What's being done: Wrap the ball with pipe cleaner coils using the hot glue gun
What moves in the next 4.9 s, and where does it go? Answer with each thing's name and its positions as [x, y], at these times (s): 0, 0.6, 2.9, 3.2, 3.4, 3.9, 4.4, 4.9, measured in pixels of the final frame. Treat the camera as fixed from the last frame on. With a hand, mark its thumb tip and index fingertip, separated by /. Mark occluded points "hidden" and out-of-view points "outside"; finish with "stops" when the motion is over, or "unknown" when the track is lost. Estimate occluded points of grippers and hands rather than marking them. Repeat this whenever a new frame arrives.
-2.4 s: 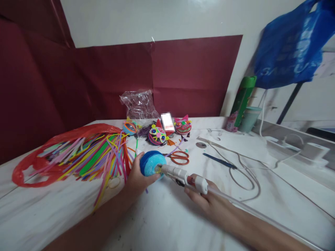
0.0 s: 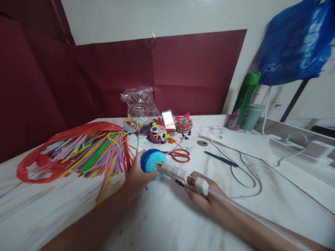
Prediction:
blue pipe-cleaner-wrapped ball: [153, 163] [153, 163] [138, 148] [138, 150] [139, 151] [153, 166] [157, 169] [157, 170]
white hot glue gun: [184, 178] [184, 178] [200, 150] [196, 152] stops
long purple pipe cleaner: [174, 149] [174, 149] [174, 149] [172, 146] [172, 140] [152, 160] [155, 163] [158, 165]
left hand: [159, 170]/[145, 151] [159, 169]/[145, 151] [142, 150]/[127, 141] unknown
right hand: [186, 186]/[194, 194] [187, 186]/[194, 193] [194, 143]/[194, 139] [159, 160]/[157, 159] [161, 152]/[160, 155] [161, 167]/[160, 170] [165, 168]/[164, 173] [163, 169]/[163, 173]

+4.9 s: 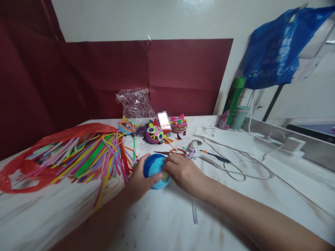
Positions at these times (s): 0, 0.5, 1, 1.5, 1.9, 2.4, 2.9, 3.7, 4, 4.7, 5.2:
blue pipe-cleaner-wrapped ball: [157, 170] [154, 169] [154, 168] [155, 169] [151, 165] [153, 166] [154, 165] [152, 166] [153, 168] [148, 163] [152, 165]
long purple pipe cleaner: [165, 163] [165, 165] [169, 166] [171, 170] [165, 162] [165, 164] [165, 162] [163, 165] [163, 166] [164, 160] [164, 164]
left hand: [161, 174]/[150, 155] [156, 168]/[147, 153] [155, 168]/[146, 152] [157, 169]/[147, 154] [151, 163]/[144, 152] [153, 163]/[144, 153] [149, 159]/[146, 155] [153, 165]/[146, 154] [155, 165]/[148, 156] [148, 160]/[140, 152] [155, 165]/[145, 154]
right hand: [163, 169]/[164, 173] [165, 166]/[164, 166] [165, 167]/[166, 171] [166, 169]/[165, 171] [167, 164]/[162, 165] [166, 171]/[160, 168] [167, 168]/[163, 170] [168, 168]/[160, 169] [166, 170]/[159, 170] [168, 163]/[161, 161] [169, 168]/[158, 166]

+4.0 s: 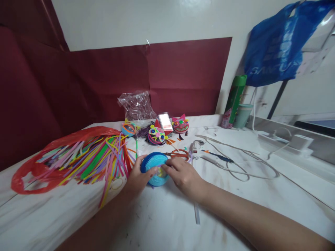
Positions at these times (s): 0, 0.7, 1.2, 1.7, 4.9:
blue pipe-cleaner-wrapped ball: [155, 169] [150, 164] [154, 166] [149, 162] hidden
white hot glue gun: [195, 151] [195, 151] [195, 151] [195, 151] [189, 159]
long purple pipe cleaner: [162, 166] [164, 160] [163, 164] [163, 151] hidden
left hand: [157, 166]/[149, 157] [149, 161]/[142, 153] [156, 165]/[146, 155] [146, 159]/[141, 155] unknown
right hand: [167, 171]/[161, 170] [168, 164]/[162, 161] [170, 168]/[159, 166] [168, 161]/[166, 159] [188, 166]/[189, 177]

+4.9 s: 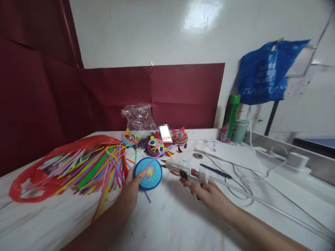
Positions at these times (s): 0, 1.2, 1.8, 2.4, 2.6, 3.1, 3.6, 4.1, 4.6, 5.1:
white hot glue gun: [186, 172] [182, 184] [183, 184] [184, 183] [185, 182] [184, 183] [183, 185] stops
long purple pipe cleaner: hidden [165, 163] [165, 162] [163, 162] [163, 161] [160, 160] [159, 156] [161, 154] stops
right hand: [186, 180]/[186, 192] [185, 193]/[185, 197] [185, 192]/[188, 197] [186, 191]/[189, 198] [186, 191]/[188, 197] [186, 192]/[186, 196] [186, 193]/[189, 199] [185, 195]/[191, 201] stops

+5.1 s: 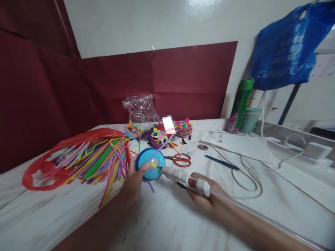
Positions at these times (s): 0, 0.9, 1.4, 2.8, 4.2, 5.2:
white hot glue gun: [185, 178] [186, 178] [188, 177] [187, 177] hidden [196, 162]
long purple pipe cleaner: [163, 146] [168, 155] [167, 154] [163, 148] [169, 155] [203, 181]
left hand: [148, 162]/[142, 155] [154, 166]/[147, 157] [152, 165]/[145, 156] [148, 163]/[142, 155] [153, 166]/[146, 156] [156, 168]/[148, 155]
right hand: [189, 187]/[196, 195] [189, 187]/[197, 194] [190, 186]/[196, 192] [190, 186]/[197, 194] [179, 162]/[173, 156] [170, 170]/[164, 171]

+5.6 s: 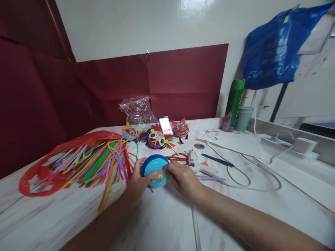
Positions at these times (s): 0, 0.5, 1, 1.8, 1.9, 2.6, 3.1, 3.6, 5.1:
long purple pipe cleaner: [199, 178] [199, 180] [198, 181] [199, 184] [200, 183] [199, 185] [199, 184] stops
right hand: [169, 172]/[163, 173] [167, 171]/[166, 174] [166, 174]/[166, 176] [166, 172]/[169, 177] [166, 172]/[169, 177] [166, 172]/[167, 175] [167, 174]/[168, 177] [168, 170]/[168, 173] [168, 174]/[171, 178]

